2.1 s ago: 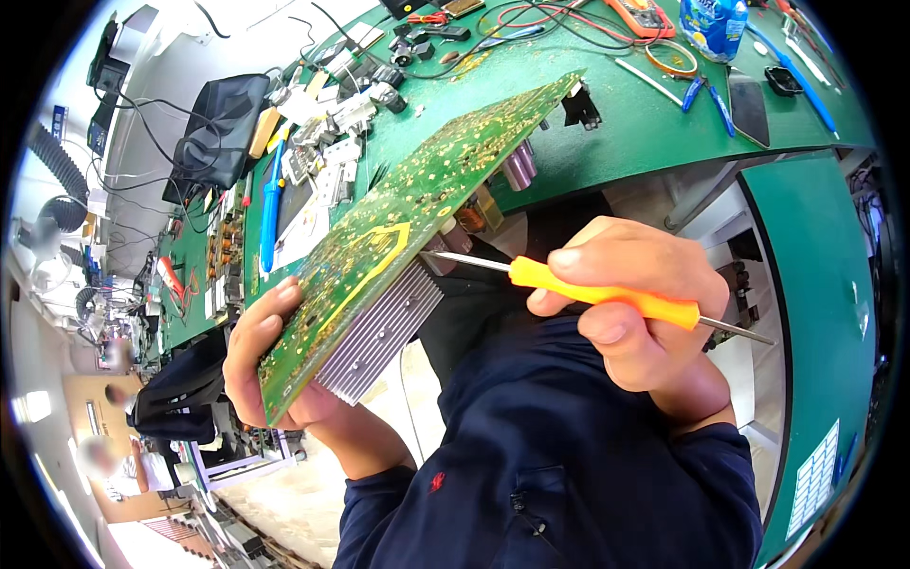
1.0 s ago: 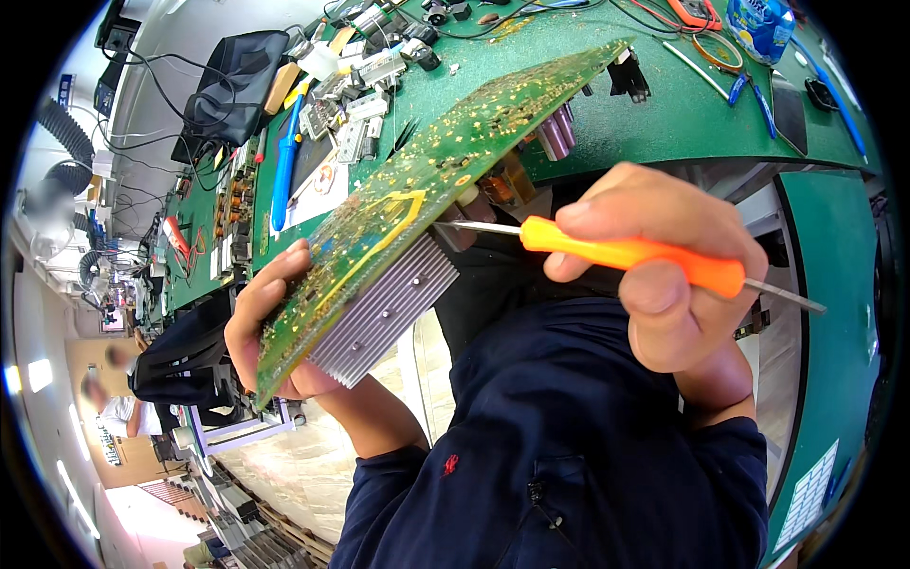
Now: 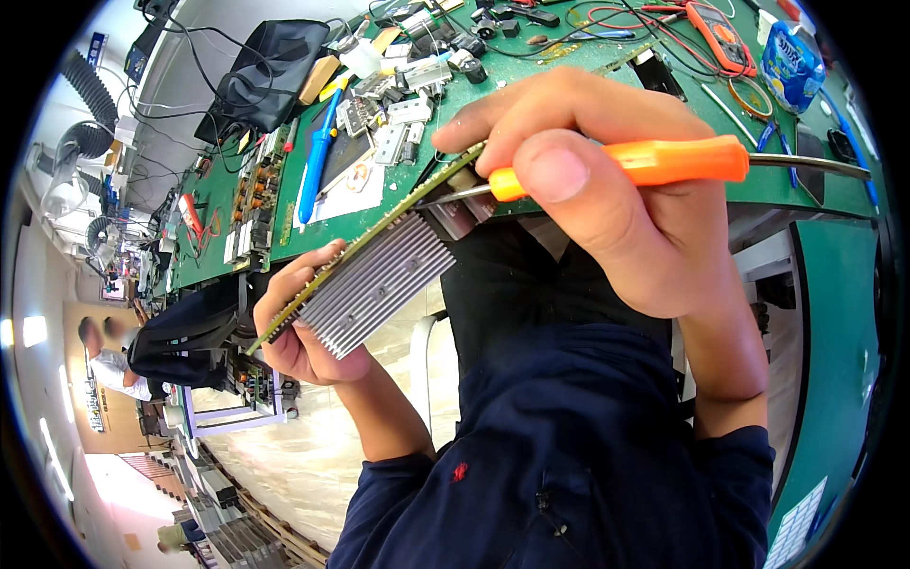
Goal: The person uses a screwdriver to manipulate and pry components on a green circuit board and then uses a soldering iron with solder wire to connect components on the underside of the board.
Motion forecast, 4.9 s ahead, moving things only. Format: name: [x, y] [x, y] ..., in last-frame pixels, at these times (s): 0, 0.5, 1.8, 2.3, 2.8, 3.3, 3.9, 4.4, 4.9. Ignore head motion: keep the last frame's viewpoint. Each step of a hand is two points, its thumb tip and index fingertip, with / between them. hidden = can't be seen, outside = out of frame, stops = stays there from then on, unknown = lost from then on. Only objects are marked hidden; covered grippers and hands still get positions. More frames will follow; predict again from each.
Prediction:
green circuit board with silver heatsinks: [434, 192] [428, 194] [472, 181] [417, 168] [412, 154] [483, 143] [574, 174] [575, 175] [583, 164]
orange double-ended screwdriver: [621, 165] [591, 256] [738, 228] [622, 172] [589, 60] [647, 7] [601, 12] [582, 8] [740, 105]
left hand: [288, 311]/[295, 273] [323, 326]/[309, 281] [316, 343]/[310, 306] [313, 331]/[308, 314] [299, 330]/[282, 308] [365, 264]/[362, 247] [497, 269]/[513, 253] [522, 274]/[546, 280] [586, 256]/[617, 257]
right hand: [518, 164]/[502, 173] [527, 254]/[511, 225] [764, 224]/[711, 147] [579, 155]/[594, 120] [537, 34]/[523, 46] [596, 6]/[590, 17] [575, 23]/[590, 27] [560, 15]/[566, 23] [785, 88]/[709, 77]

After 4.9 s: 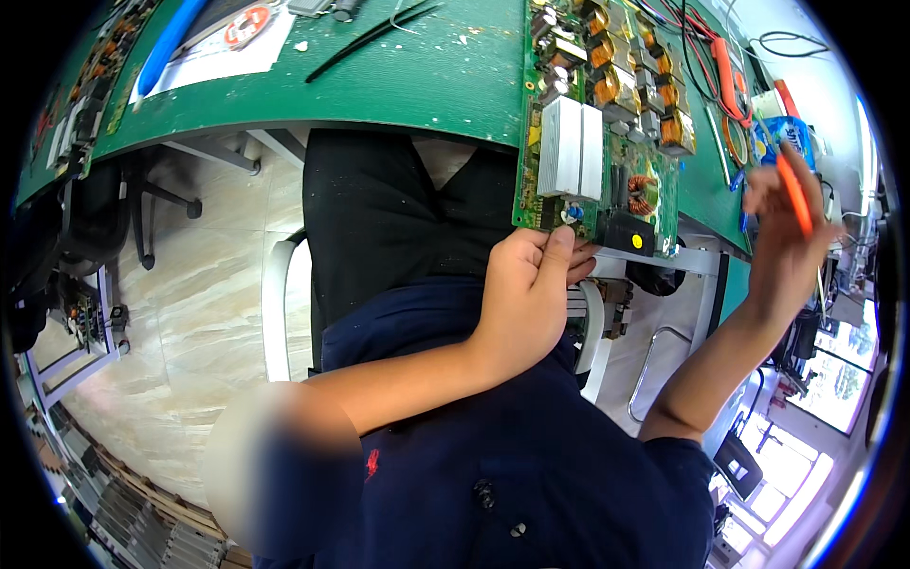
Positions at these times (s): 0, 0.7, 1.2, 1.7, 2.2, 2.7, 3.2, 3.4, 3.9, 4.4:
orange double-ended screwdriver: [793, 192] [656, 285] [647, 275] [656, 249] [661, 242] [660, 245] [654, 248] [650, 260] [643, 264] [659, 249]
left hand: [567, 227]/[591, 237] [549, 245]/[557, 228] [506, 234]/[505, 210] [511, 237]/[504, 218] [517, 231]/[529, 212] [521, 233]/[532, 222] [520, 232]/[531, 223] [519, 234]/[531, 225] [525, 232]/[537, 225] [526, 230]/[540, 222]
right hand: [844, 233]/[772, 143] [628, 302]/[647, 267] [633, 280]/[642, 248] [641, 265]/[633, 223] [657, 265]/[635, 219] [653, 268]/[640, 230] [686, 270]/[661, 225] [720, 292]/[682, 254] [699, 291]/[662, 266] [729, 259]/[680, 249]

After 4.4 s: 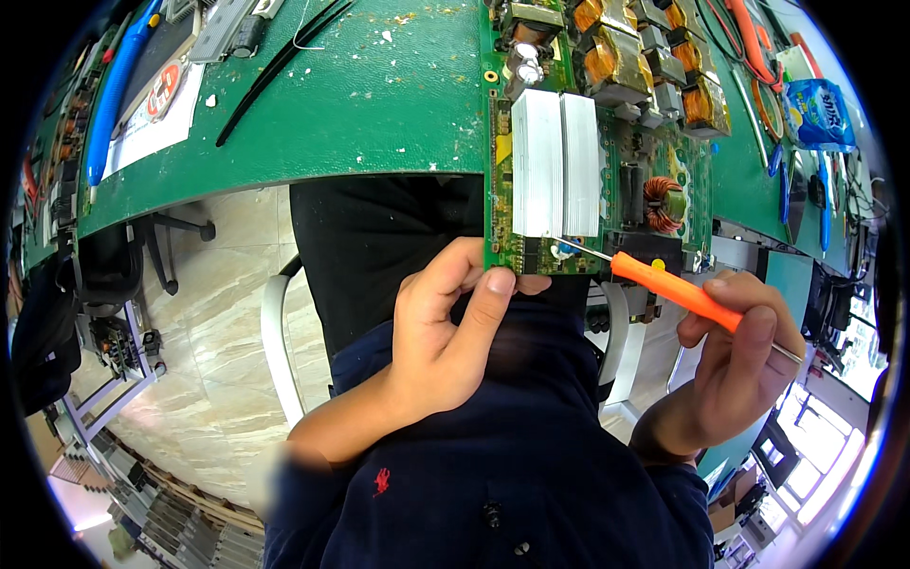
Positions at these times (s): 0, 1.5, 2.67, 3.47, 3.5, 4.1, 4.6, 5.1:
orange double-ended screwdriver: [680, 293] [666, 288] [686, 283] [666, 288] [667, 288] [662, 289] [658, 296] [659, 305]
right hand: [772, 322]/[710, 286] [740, 316]/[686, 284] [781, 292]/[705, 272] [736, 304]/[681, 274] [734, 305]/[681, 273] [729, 306]/[676, 274] [721, 318]/[670, 279] [722, 341]/[674, 291]

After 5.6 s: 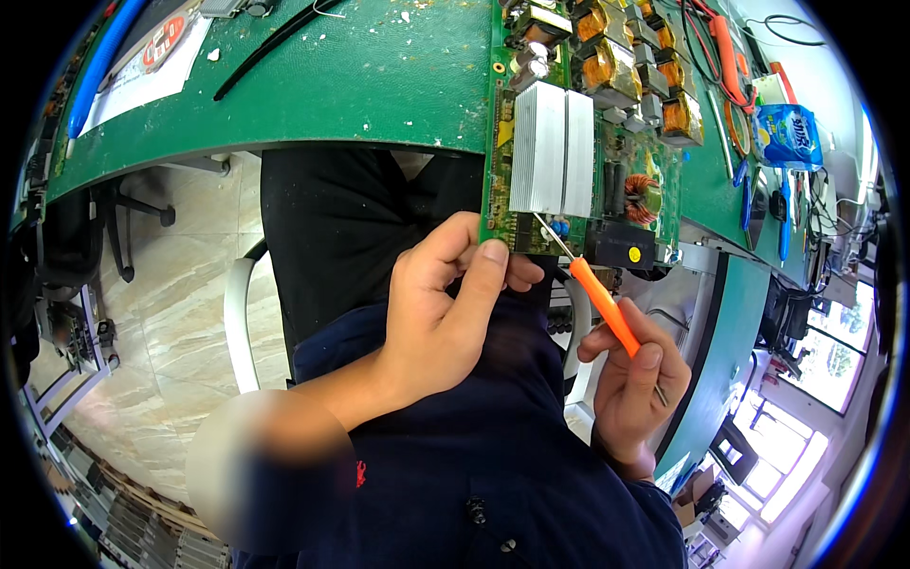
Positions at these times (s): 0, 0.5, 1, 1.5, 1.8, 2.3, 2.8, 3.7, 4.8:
orange double-ended screwdriver: [606, 307] [603, 295] [646, 348] [475, 375] [424, 389] [371, 302] [370, 260] [365, 239] [362, 229]
left hand: [497, 242]/[522, 244] [498, 244]/[521, 245] [501, 257]/[516, 256] [476, 367]/[491, 331] [444, 366]/[433, 353] [420, 279]/[389, 258] [419, 257]/[400, 216] [141, 239]/[320, 175] [269, 177]/[307, 164]
right hand: [654, 353]/[620, 298] [651, 339]/[615, 287] [692, 403]/[664, 350] [461, 424]/[451, 390] [418, 426]/[391, 424] [615, 321]/[646, 275] [596, 260]/[631, 219] [574, 268]/[611, 220] [537, 251]/[581, 211]

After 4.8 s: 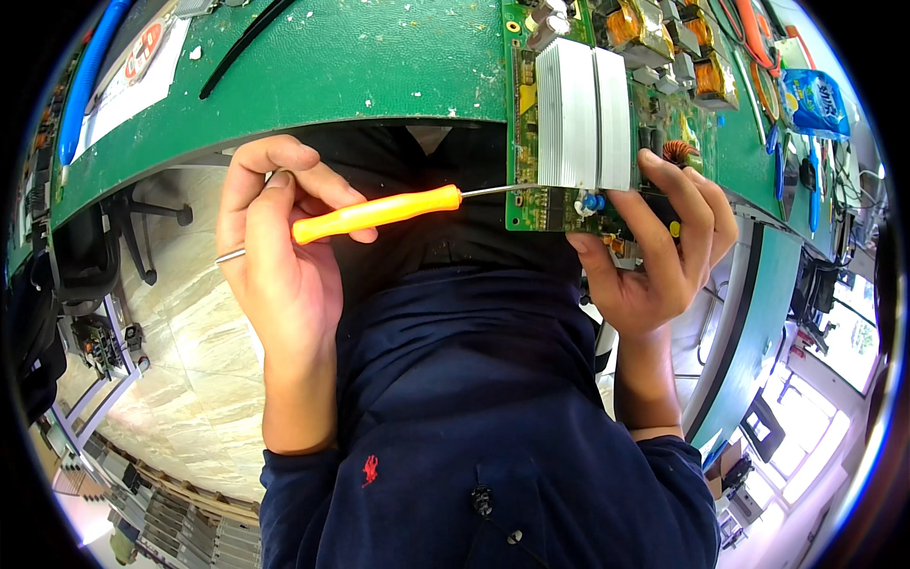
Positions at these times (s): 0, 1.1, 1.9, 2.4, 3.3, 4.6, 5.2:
green circuit board with silver heatsinks: [619, 80] [628, 74] [626, 72] [629, 73] [629, 75] hidden [639, 78]
orange double-ended screwdriver: [377, 213] [395, 254] [393, 267] [424, 297] [429, 298] [418, 266] [471, 85]
left hand: [270, 169]/[309, 149] [213, 236]/[272, 166] [406, 271]/[397, 257] [445, 289]/[435, 286] [468, 302]/[461, 296] [483, 284]/[389, 218] [567, 83]/[487, 62]

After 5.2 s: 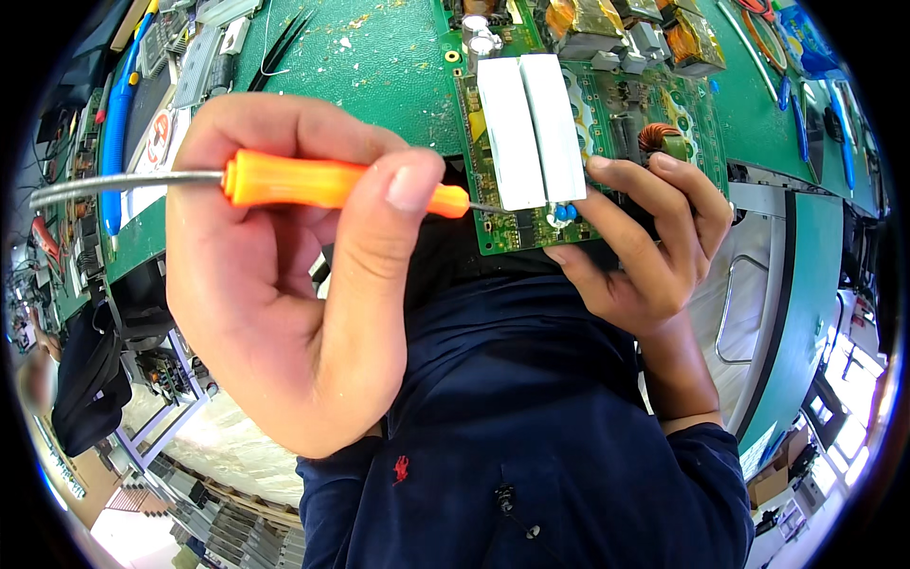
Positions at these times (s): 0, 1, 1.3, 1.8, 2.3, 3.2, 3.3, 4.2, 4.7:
green circuit board with silver heatsinks: [577, 74] [531, 63] [494, 71] [503, 62] [643, 45] stops
orange double-ended screwdriver: [338, 186] [321, 323] [333, 303] [278, 324] [349, 236] [658, 26] [634, 11] [684, 35] [724, 80]
left hand: [406, 156]/[365, 148] [342, 367]/[297, 312] [365, 332]/[322, 286] [300, 405]/[253, 302] [453, 175]/[355, 188] [560, 245]/[454, 107] [553, 238]/[448, 127] [552, 239]/[461, 134] [556, 241]/[461, 134]
right hand: [557, 237]/[582, 195] [526, 249]/[565, 150] [516, 255]/[553, 146] [511, 270]/[576, 145] [643, 292]/[713, 166] outside outside outside/[716, 49] unknown

